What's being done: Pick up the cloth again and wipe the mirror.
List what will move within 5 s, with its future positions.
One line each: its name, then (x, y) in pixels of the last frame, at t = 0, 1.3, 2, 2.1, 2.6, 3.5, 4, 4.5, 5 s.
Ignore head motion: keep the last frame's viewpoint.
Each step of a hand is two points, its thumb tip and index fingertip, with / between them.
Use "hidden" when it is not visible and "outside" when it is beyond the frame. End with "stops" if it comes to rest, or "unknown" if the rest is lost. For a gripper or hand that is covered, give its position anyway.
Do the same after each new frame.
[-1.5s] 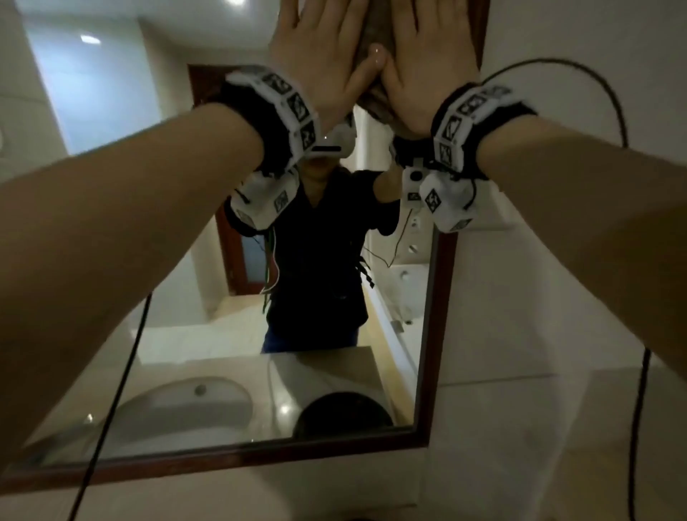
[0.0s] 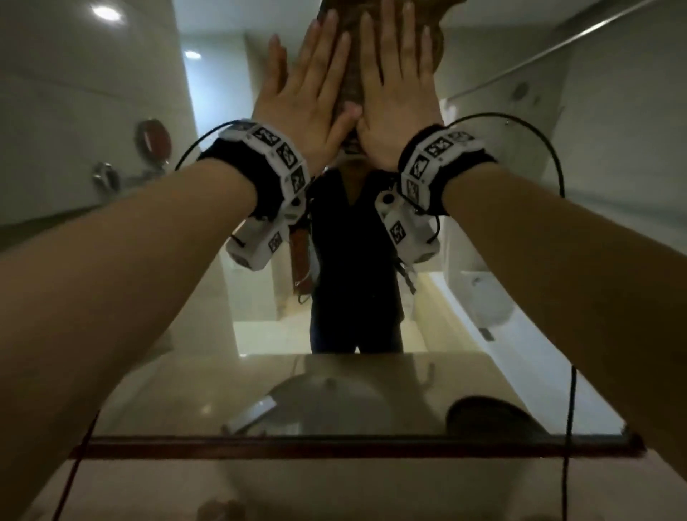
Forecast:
brown ribbed cloth: (355, 59) (243, 400) (5, 41) outside outside outside outside outside outside
left hand: (358, 107)/(340, 44) (237, 443)/(233, 394) (19, 104)/outside outside outside (28, 240)/outside outside outside (54, 27)/outside
right hand: (348, 104)/(375, 28) (249, 415)/(246, 378) (4, 69)/outside outside outside (31, 248)/outside outside outside (52, 57)/outside

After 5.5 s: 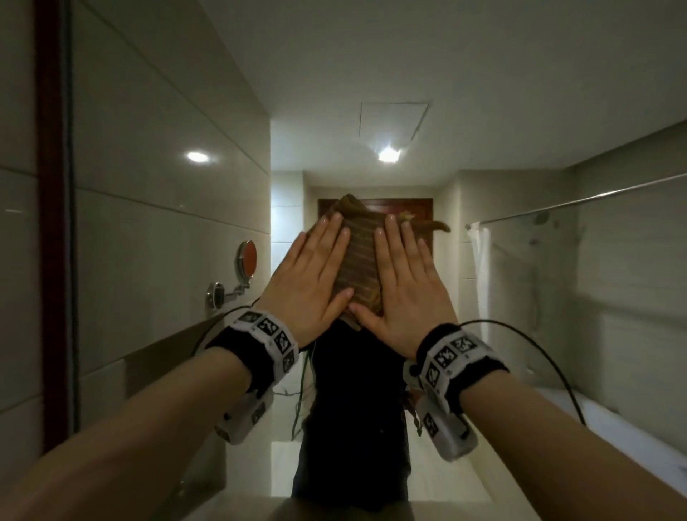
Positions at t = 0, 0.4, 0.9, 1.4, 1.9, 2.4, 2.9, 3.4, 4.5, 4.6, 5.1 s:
brown ribbed cloth: (362, 261) (365, 242) (369, 186) (268, 433) outside outside outside outside outside outside outside
left hand: (350, 289)/(342, 230) (353, 270)/(348, 212) (360, 216)/(352, 156) (261, 470)/(253, 409) outside outside outside outside outside outside outside
right hand: (350, 298)/(384, 231) (352, 280)/(387, 213) (355, 221)/(393, 156) (252, 479)/(286, 408) outside outside outside outside outside outside outside

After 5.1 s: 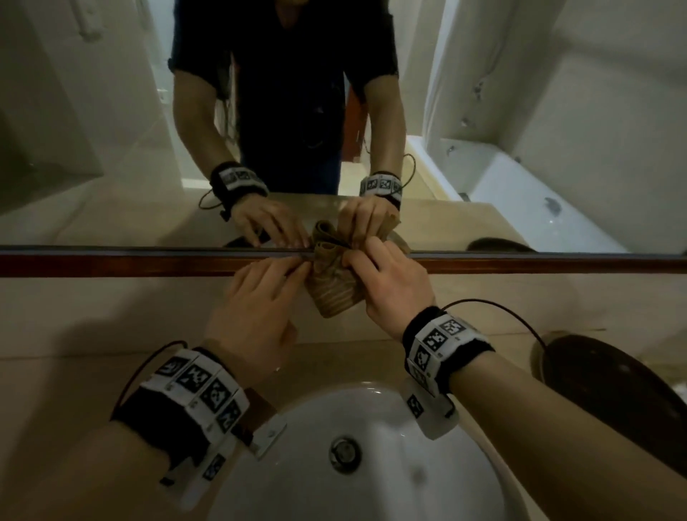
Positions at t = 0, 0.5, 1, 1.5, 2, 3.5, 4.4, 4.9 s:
brown ribbed cloth: (334, 281) (426, 278) (481, 279) (572, 279) (616, 277) (639, 223) (527, 251) (444, 252)
left hand: (283, 331)/(302, 275) (302, 324)/(309, 263) (421, 319)/(418, 267) (518, 296)/(513, 259) (518, 290)/(510, 258) (621, 296)/(643, 256) (528, 302)/(504, 286) (428, 319)/(434, 269)
right hand: (366, 277)/(352, 260) (453, 286)/(443, 263) (509, 274)/(490, 260) (600, 273)/(584, 263) (647, 279)/(629, 264) (675, 254)/(669, 233) (585, 266)/(561, 284) (498, 263)/(475, 276)

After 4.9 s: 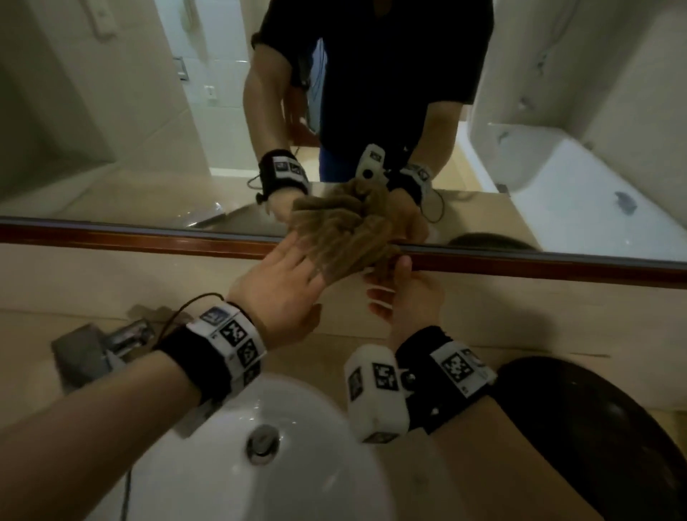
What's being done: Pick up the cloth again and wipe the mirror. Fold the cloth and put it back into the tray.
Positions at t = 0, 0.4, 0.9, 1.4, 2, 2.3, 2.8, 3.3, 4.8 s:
brown ribbed cloth: (341, 238) (244, 233) (189, 240) (44, 228) outside (37, 233) outside outside outside
left hand: (312, 312)/(330, 258) (239, 302)/(262, 244) (188, 301)/(206, 254) outside/(12, 268) outside outside/(19, 259) outside outside outside
right hand: (404, 256)/(376, 268) (373, 250)/(338, 270) (311, 243)/(269, 271) (158, 244)/(140, 262) (74, 229)/(21, 245) (82, 233)/(69, 240) outside outside outside

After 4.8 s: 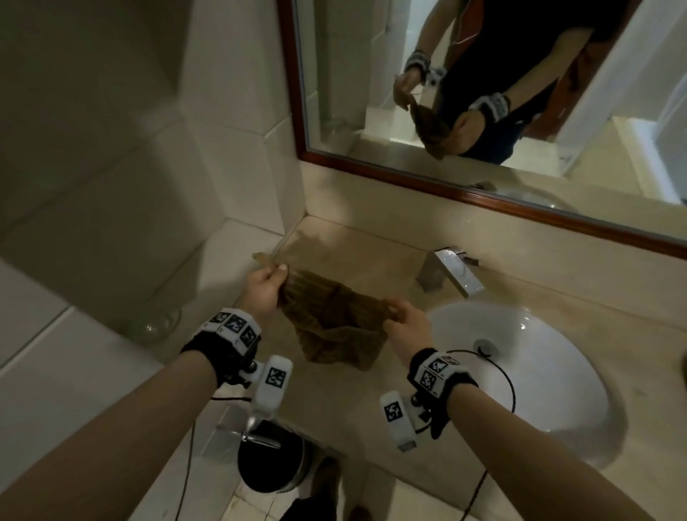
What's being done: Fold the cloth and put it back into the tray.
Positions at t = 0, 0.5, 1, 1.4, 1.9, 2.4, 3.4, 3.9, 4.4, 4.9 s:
brown ribbed cloth: (335, 317) (307, 289) (299, 302) (328, 252) (328, 274) (324, 319) (336, 305) (339, 305) (326, 293) (330, 290)
left hand: (285, 265)/(294, 276) (312, 253)/(311, 270) (250, 241)/(253, 261) (267, 192)/(265, 200) (266, 264)/(265, 267) (259, 329)/(257, 337) (285, 280)/(288, 285) (323, 305)/(315, 283) (369, 295)/(382, 285) (387, 290)/(399, 289)
right hand: (385, 320)/(379, 302) (314, 310)/(320, 316) (369, 290)/(366, 292) (405, 207)/(399, 209) (393, 268)/(392, 275) (384, 338)/(380, 345) (386, 275)/(390, 283) (373, 291)/(370, 293) (388, 317)/(397, 320) (388, 331)/(398, 334)

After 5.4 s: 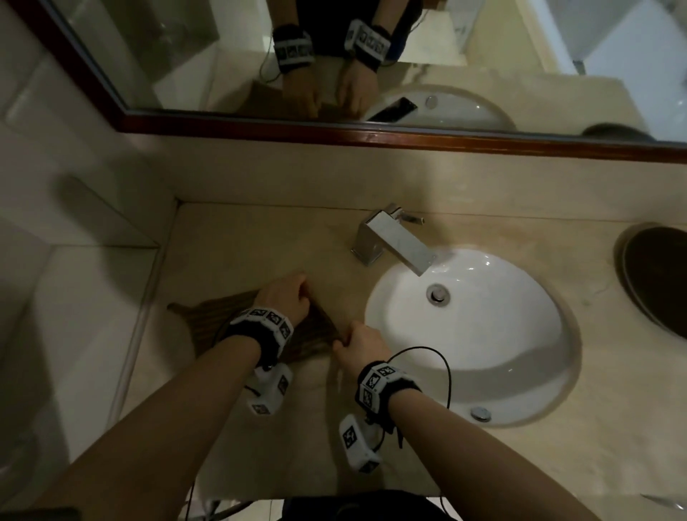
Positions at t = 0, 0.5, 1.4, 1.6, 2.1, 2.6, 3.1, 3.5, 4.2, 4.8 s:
brown ribbed cloth: (242, 312) (260, 324) (227, 329) (229, 332) (238, 337) (270, 339) (276, 350) (307, 399) (474, 441) (619, 429)
left hand: (305, 293)/(307, 287) (252, 304)/(247, 297) (194, 324)/(192, 305) (210, 314)/(202, 290) (239, 316)/(229, 299) (259, 298)/(249, 299) (232, 302)/(243, 306) (256, 359)/(259, 352) (438, 386)/(428, 390) (583, 382)/(569, 386)
right hand: (335, 338)/(346, 340) (272, 362)/(282, 354) (211, 385)/(212, 379) (243, 344)/(251, 341) (259, 349)/(270, 345) (291, 327)/(296, 326) (308, 323)/(302, 336) (355, 359)/(353, 367) (533, 412)/(526, 415) (681, 404)/(668, 409)

